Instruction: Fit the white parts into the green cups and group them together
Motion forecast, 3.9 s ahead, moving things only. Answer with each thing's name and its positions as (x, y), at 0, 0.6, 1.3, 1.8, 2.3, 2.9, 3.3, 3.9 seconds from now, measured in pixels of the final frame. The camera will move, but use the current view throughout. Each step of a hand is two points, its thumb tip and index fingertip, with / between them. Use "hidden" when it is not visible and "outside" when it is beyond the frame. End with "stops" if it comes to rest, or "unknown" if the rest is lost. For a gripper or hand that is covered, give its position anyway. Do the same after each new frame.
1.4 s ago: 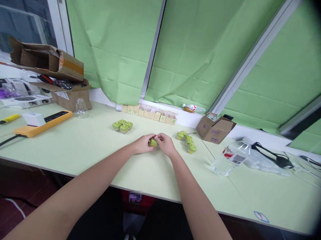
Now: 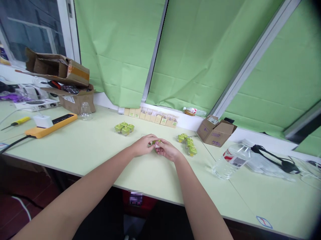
left hand: (154, 145)/(162, 141) (157, 146)/(162, 141) (158, 149)/(160, 141) (155, 147)/(156, 140) (156, 147)/(156, 140) (155, 147)/(156, 139) (155, 146)/(156, 139) (157, 144)/(160, 136)
right hand: (155, 142)/(155, 142) (155, 144)/(155, 143) (156, 144)/(156, 143) (155, 147)/(160, 147) (157, 146)/(160, 147) (157, 145)/(161, 147) (162, 137)/(163, 139) (156, 139)/(155, 139)

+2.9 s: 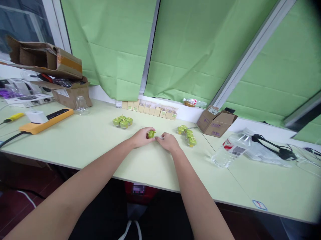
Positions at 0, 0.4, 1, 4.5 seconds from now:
right hand: (157, 138)/(161, 140) (162, 130)/(163, 132) (155, 132)/(154, 132) (129, 216)/(130, 219)

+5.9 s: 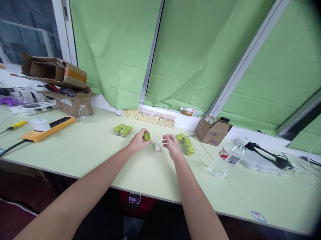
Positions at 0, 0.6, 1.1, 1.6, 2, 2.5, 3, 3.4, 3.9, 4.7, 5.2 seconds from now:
small green cup: (147, 137) (147, 142) (148, 142) (150, 142) (150, 142) (151, 142) (153, 140) (152, 141) (152, 140) (153, 141) (154, 138)
left hand: (152, 141)/(150, 133) (151, 148)/(152, 140) (152, 147)/(153, 140) (152, 146)/(157, 139) (151, 146)/(157, 138) (152, 146)/(157, 138) (151, 140)/(153, 137) (149, 141)/(152, 138) (149, 139)/(151, 141) (151, 140)/(152, 142) (154, 139)/(154, 140)
right hand: (164, 136)/(166, 137) (159, 139)/(158, 138) (158, 140)/(157, 139) (155, 143)/(152, 142) (155, 143)/(151, 143) (154, 143)/(151, 144) (156, 140)/(153, 139) (154, 141)/(152, 139) (154, 141)/(152, 140) (151, 140)/(153, 140) (153, 138)/(155, 136)

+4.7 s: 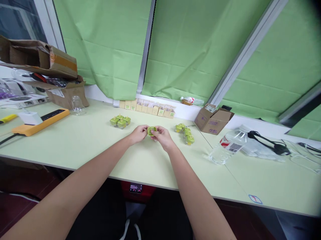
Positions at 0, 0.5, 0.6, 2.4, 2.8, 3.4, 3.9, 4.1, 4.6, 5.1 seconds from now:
small white part: (156, 138) (156, 138) (156, 138) (156, 138) (156, 138) (155, 136) (153, 133) (156, 130) (156, 129) (154, 131)
left hand: (150, 131)/(151, 132) (153, 129)/(153, 131) (153, 128)/(154, 129) (151, 127)/(150, 128) (151, 128)/(150, 129) (150, 127)/(148, 130) (150, 126)/(147, 129) (151, 127)/(149, 129) (150, 125)/(150, 126) (150, 126)/(148, 128)

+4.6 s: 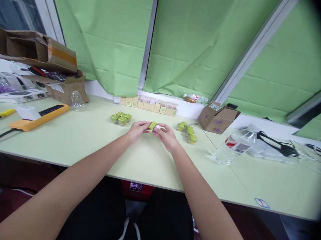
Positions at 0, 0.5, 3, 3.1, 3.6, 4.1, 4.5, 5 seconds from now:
small white part: (157, 127) (156, 129) (213, 100) (177, 110) (152, 127) (153, 126) (154, 126) (155, 125)
right hand: (155, 129)/(158, 125) (154, 130)/(159, 128) (206, 98)/(202, 99) (181, 105)/(182, 109) (153, 125)/(156, 124) stops

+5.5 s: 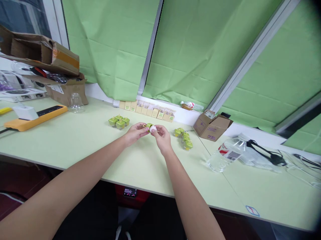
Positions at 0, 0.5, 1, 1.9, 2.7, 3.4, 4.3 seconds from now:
small green cup: (149, 126) (149, 126) (149, 127) (150, 130) (150, 131) (151, 131) (154, 134)
small white part: (152, 129) (153, 129) (152, 130) (148, 133) (149, 135) stops
left hand: (149, 129)/(147, 126) (148, 128)/(146, 125) (148, 130)/(146, 127) (149, 130)/(151, 127) (150, 133)/(154, 130) stops
right hand: (152, 129)/(154, 127) (152, 130)/(154, 126) (150, 131)/(152, 126) (151, 130)/(152, 129) (151, 133)/(151, 132) (153, 128)/(151, 132) (155, 131)/(154, 132)

